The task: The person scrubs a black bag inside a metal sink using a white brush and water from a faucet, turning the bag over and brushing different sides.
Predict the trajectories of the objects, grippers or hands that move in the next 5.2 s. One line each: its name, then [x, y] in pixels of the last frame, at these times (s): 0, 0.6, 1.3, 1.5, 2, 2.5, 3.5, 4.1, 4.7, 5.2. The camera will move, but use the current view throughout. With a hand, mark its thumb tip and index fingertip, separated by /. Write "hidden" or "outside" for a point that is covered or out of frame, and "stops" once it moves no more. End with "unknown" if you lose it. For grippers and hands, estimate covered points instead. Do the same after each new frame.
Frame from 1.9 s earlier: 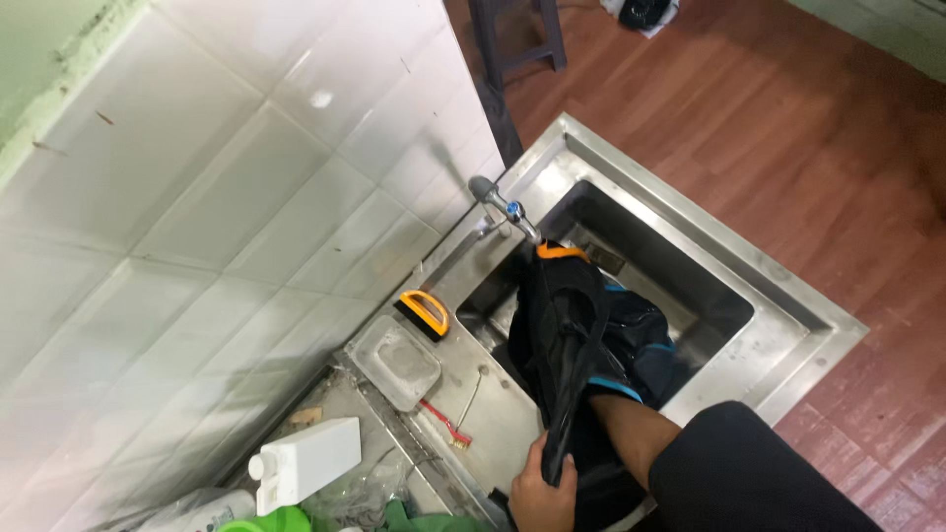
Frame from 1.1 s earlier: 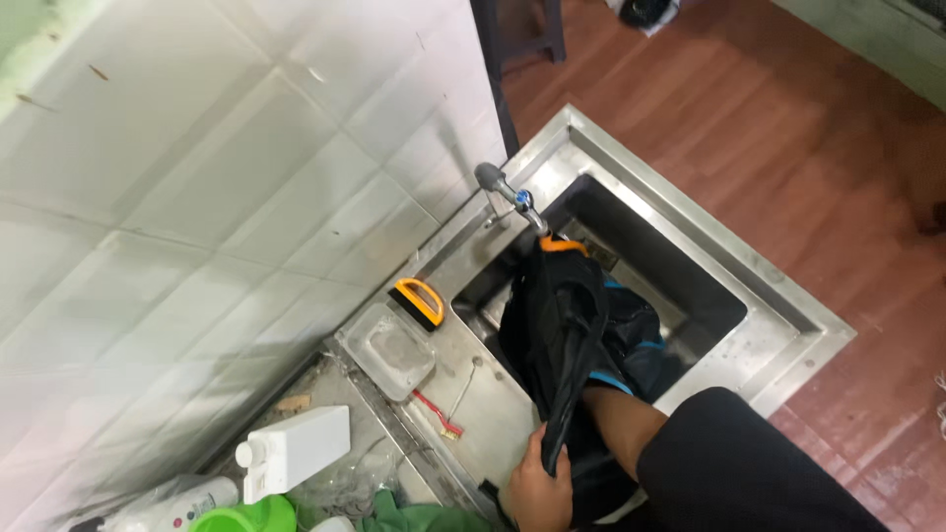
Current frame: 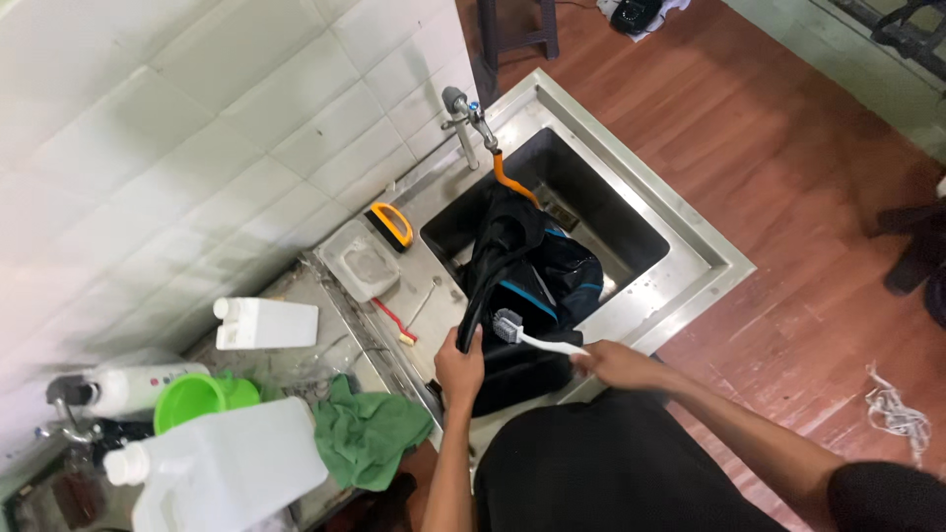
black bag with blue trim: [526, 293] [530, 286] [534, 290] [534, 290] [534, 290] [534, 290] [534, 290] [534, 290] [534, 290] [548, 263]
white long-handled brush: [535, 340] [572, 297] [595, 237] [593, 221] [562, 230] [562, 232] [559, 237] [567, 224] [567, 204] [596, 197]
orange hose: [510, 182] [510, 182] [517, 184] [536, 156] [536, 156] [532, 160] [531, 170] [528, 174] [528, 181] [517, 171]
faucet lever handle: [460, 118] [460, 118] [460, 118] [460, 118] [497, 107] [489, 107] stops
left hand: [475, 328]/[471, 334] [519, 298]/[516, 278] [517, 184]/[487, 188] [491, 142]/[443, 149] [509, 145]/[478, 132] [512, 171]/[509, 176] [516, 174]/[513, 174] [515, 171]/[513, 173] [516, 173]/[513, 177] [549, 197]/[520, 185]
right hand: [575, 352]/[583, 373] [601, 317]/[598, 312] [615, 245]/[614, 252] [610, 234]/[603, 246] [573, 239]/[569, 250] [573, 238]/[568, 251] [572, 243]/[569, 248] [584, 234]/[581, 240] [586, 221]/[573, 208] [640, 214]/[621, 203]

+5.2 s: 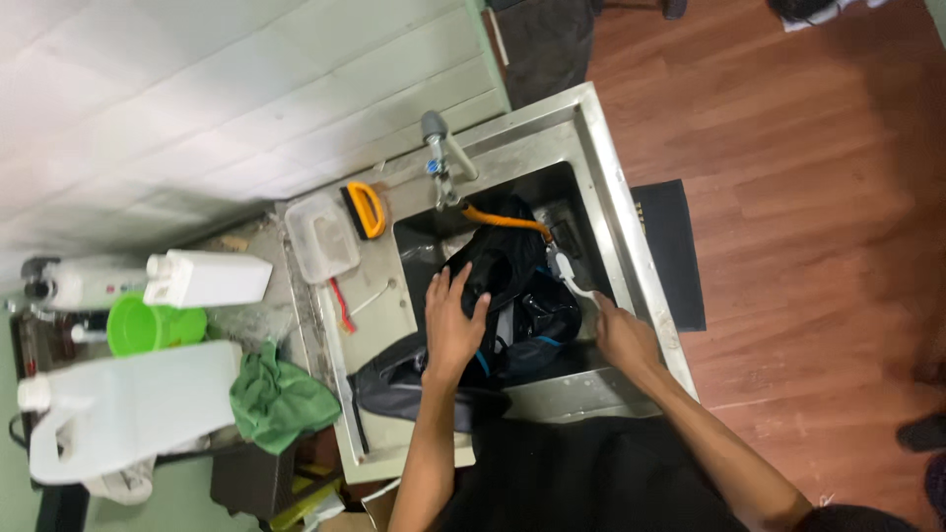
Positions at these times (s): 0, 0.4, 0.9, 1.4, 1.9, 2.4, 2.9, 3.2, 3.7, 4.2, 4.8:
black bag with blue trim: [495, 322] [481, 326] [481, 326] [481, 326] [460, 337] [457, 338] [458, 343] [467, 336] [473, 331] stops
white long-handled brush: [572, 279] [588, 269] [602, 318] [594, 283] [334, 256] [335, 247] [352, 225] [339, 267] [450, 384] [442, 370] [439, 353]
faucet lever handle: [438, 183] [438, 183] [435, 182] [421, 167] [416, 173] stops
left hand: [486, 294]/[466, 263] [455, 295]/[422, 261] [455, 190]/[436, 149] [430, 183]/[401, 154] [411, 369]/[393, 339] [389, 378]/[382, 341] [392, 381]/[389, 346] [404, 376]/[401, 348] [399, 379]/[398, 354] [395, 409]/[389, 360] [395, 395]/[393, 358]
right hand: [604, 323]/[596, 297] [620, 330]/[618, 295] [630, 355]/[608, 352] [614, 335]/[618, 338] [373, 279]/[354, 251] [350, 266]/[347, 250] [364, 229]/[378, 241] [373, 287]/[371, 271] [469, 411]/[468, 398] [457, 380]/[452, 395] [440, 343]/[439, 361]

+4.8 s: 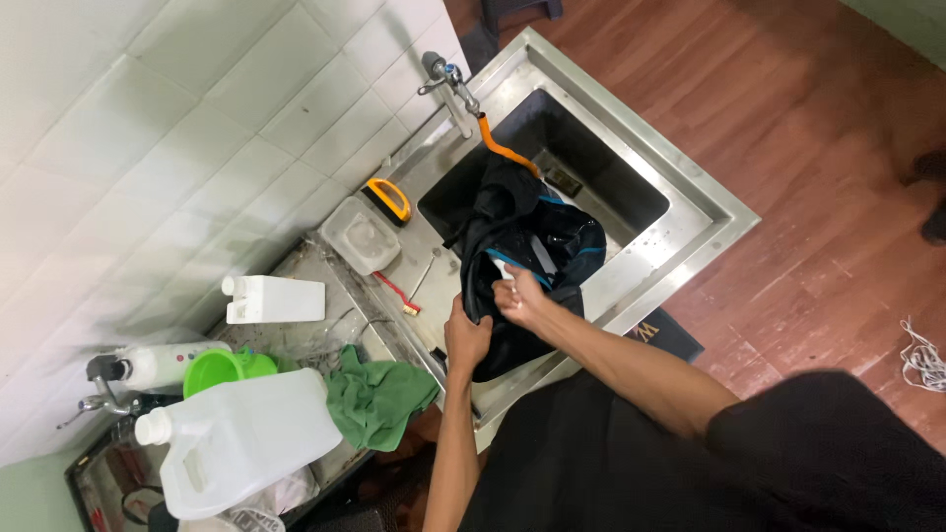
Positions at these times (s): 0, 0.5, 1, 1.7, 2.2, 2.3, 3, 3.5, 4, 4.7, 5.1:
white long-handled brush: [506, 273] [509, 261] [514, 277] hidden hidden hidden [522, 260] [568, 229] [596, 235] hidden hidden
left hand: [485, 318]/[468, 292] [493, 318]/[474, 304] [490, 323]/[473, 311] [495, 317]/[480, 306] [506, 322]/[485, 309] [499, 324]/[483, 314] [496, 313]/[484, 312] [524, 285]/[518, 256] [538, 258]/[537, 224] [518, 297]/[481, 266] [481, 318]/[486, 314]
right hand: [502, 266]/[509, 279] [497, 253]/[510, 262] [518, 272]/[527, 292] [501, 239]/[506, 252] [460, 265]/[457, 260] [468, 272]/[466, 271] [526, 263]/[523, 253] [598, 248]/[581, 230] [601, 249]/[615, 252] [589, 259]/[588, 251] [582, 262]/[578, 250]

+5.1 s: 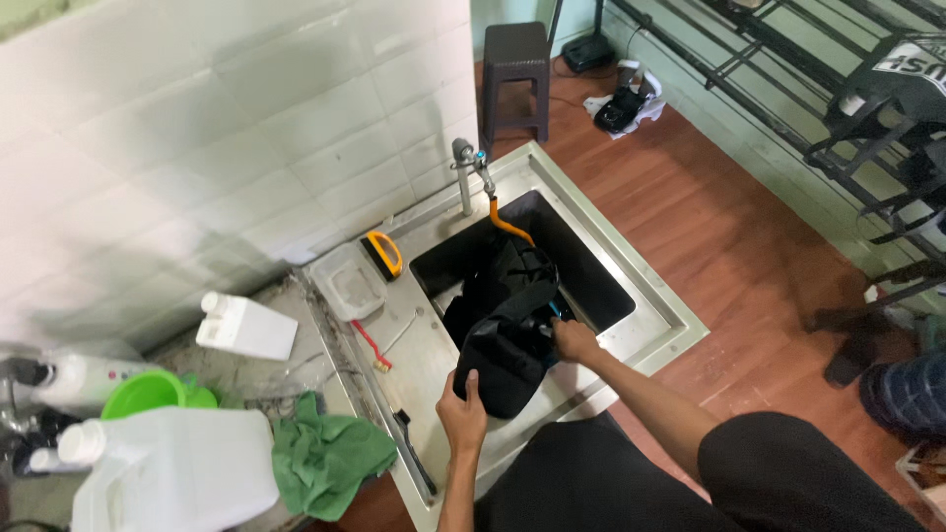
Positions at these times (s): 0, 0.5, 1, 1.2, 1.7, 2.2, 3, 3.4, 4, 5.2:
black bag with blue trim: [506, 328] [523, 312] [512, 314] [517, 313] [503, 317] [506, 255] [546, 324] [533, 294] [533, 324] [526, 329]
white long-handled brush: hidden hidden hidden hidden [575, 336] [623, 248] [595, 273] [551, 335] [551, 315] [534, 314]
left hand: [472, 371]/[472, 370] [506, 382]/[507, 364] [509, 391]/[504, 370] [504, 405]/[496, 398] [456, 356]/[451, 366] [441, 222]/[434, 219] [559, 364]/[560, 360] [474, 376]/[483, 373] [524, 407]/[532, 410] [539, 355]/[518, 350]
right hand: [557, 341]/[555, 330] [549, 350]/[551, 355] [560, 331]/[558, 350] [567, 329]/[565, 342] [610, 369]/[588, 357] [675, 271]/[664, 284] [636, 279]/[623, 272] [593, 327]/[574, 325] [573, 309]/[596, 314] [568, 317]/[554, 307]

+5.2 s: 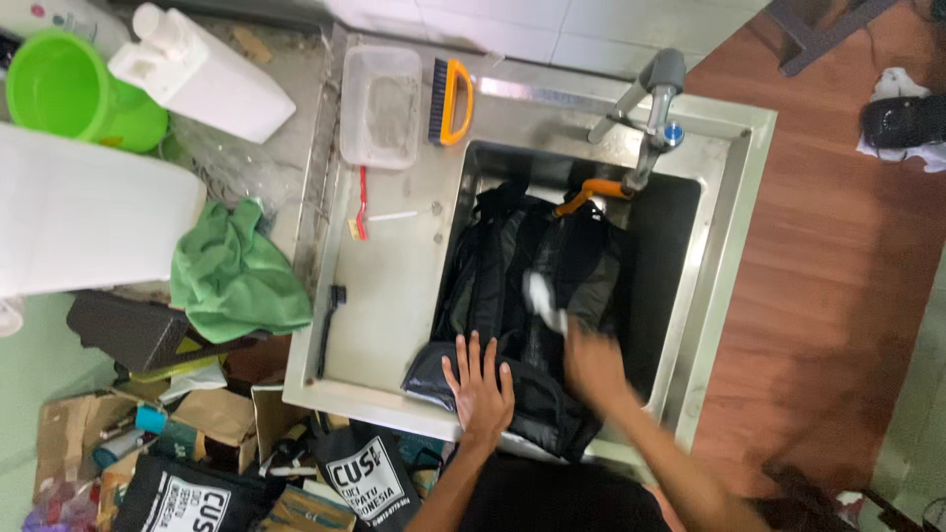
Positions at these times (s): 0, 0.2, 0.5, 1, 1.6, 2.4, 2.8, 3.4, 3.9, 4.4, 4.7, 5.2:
black bag with blue trim: [525, 318] [527, 314] [524, 317] [522, 325] [522, 325] [532, 324] [541, 332] stops
white long-handled brush: [548, 307] [567, 366] [575, 247] [566, 274] [570, 353] [596, 392] [640, 381] [669, 383] [636, 358] [618, 331] [623, 343] [616, 331]
orange hose: [588, 192] [588, 192] [588, 192] [588, 192] [588, 192] [588, 192] [588, 192] [620, 228] [580, 260] [588, 345] [610, 371] [644, 393]
left hand: [505, 367]/[494, 340] [506, 365]/[498, 341] [505, 365]/[497, 341] [503, 369]/[496, 344] [504, 368]/[497, 344] [510, 367]/[501, 343] [559, 183]/[534, 138] [583, 185]/[555, 170] [565, 240]/[558, 244] [551, 298]/[541, 301] [561, 304]/[549, 306] [567, 308]/[555, 310]
right hand: [574, 345]/[573, 319] [598, 420]/[602, 386] [583, 274]/[592, 253] [580, 300]/[586, 289] [601, 379]/[599, 378] [628, 416]/[624, 390] [662, 413]/[659, 386] [684, 421]/[680, 398] [640, 391]/[641, 374] [619, 361]/[621, 349] [627, 372]/[627, 355] [619, 359]/[621, 345]

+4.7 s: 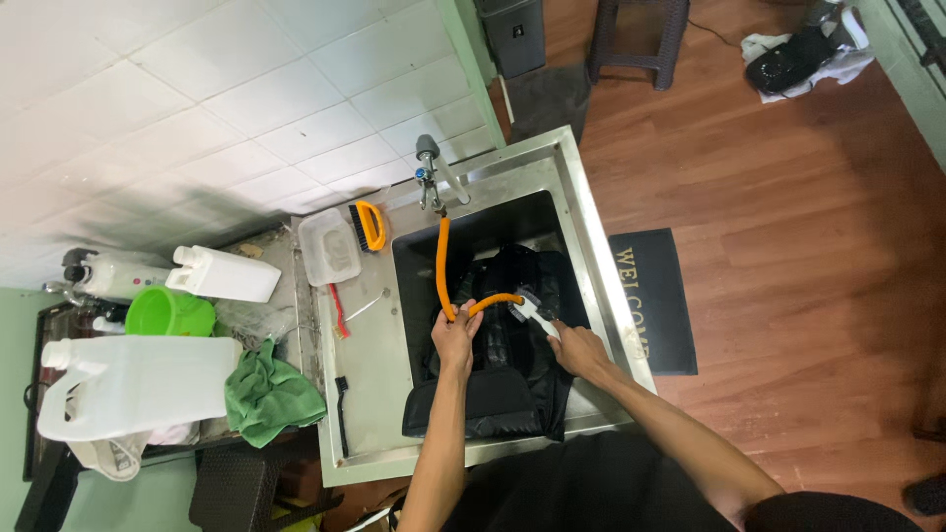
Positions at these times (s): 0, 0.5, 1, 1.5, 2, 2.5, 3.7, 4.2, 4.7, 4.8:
white long-handled brush: [540, 318] [540, 314] [534, 288] [529, 287] [529, 325] [549, 323] [548, 317] [499, 258] [513, 333] [469, 306]
orange hose: [452, 312] [455, 309] [451, 308] [450, 304] [454, 305] [456, 314] [422, 266] stops
faucet lever handle: [423, 189] [423, 189] [423, 189] [423, 189] [423, 189] [423, 189] [423, 189] [423, 182] [405, 178] [405, 178]
left hand: [467, 306]/[459, 311] [471, 306]/[463, 311] [473, 318]/[466, 322] [475, 316]/[469, 322] [475, 309]/[469, 314] [481, 309]/[478, 312] [471, 309]/[456, 292] [415, 190]/[421, 171] [416, 257]/[409, 250] [426, 330]/[420, 316]
right hand: [549, 337]/[553, 328] [549, 333]/[555, 325] [532, 296]/[527, 299] [526, 303]/[521, 300] [539, 342]/[536, 338] [559, 344]/[555, 335] [565, 340]/[570, 328] [565, 294]/[544, 271] [541, 352]/[533, 337] [500, 329]/[489, 311]

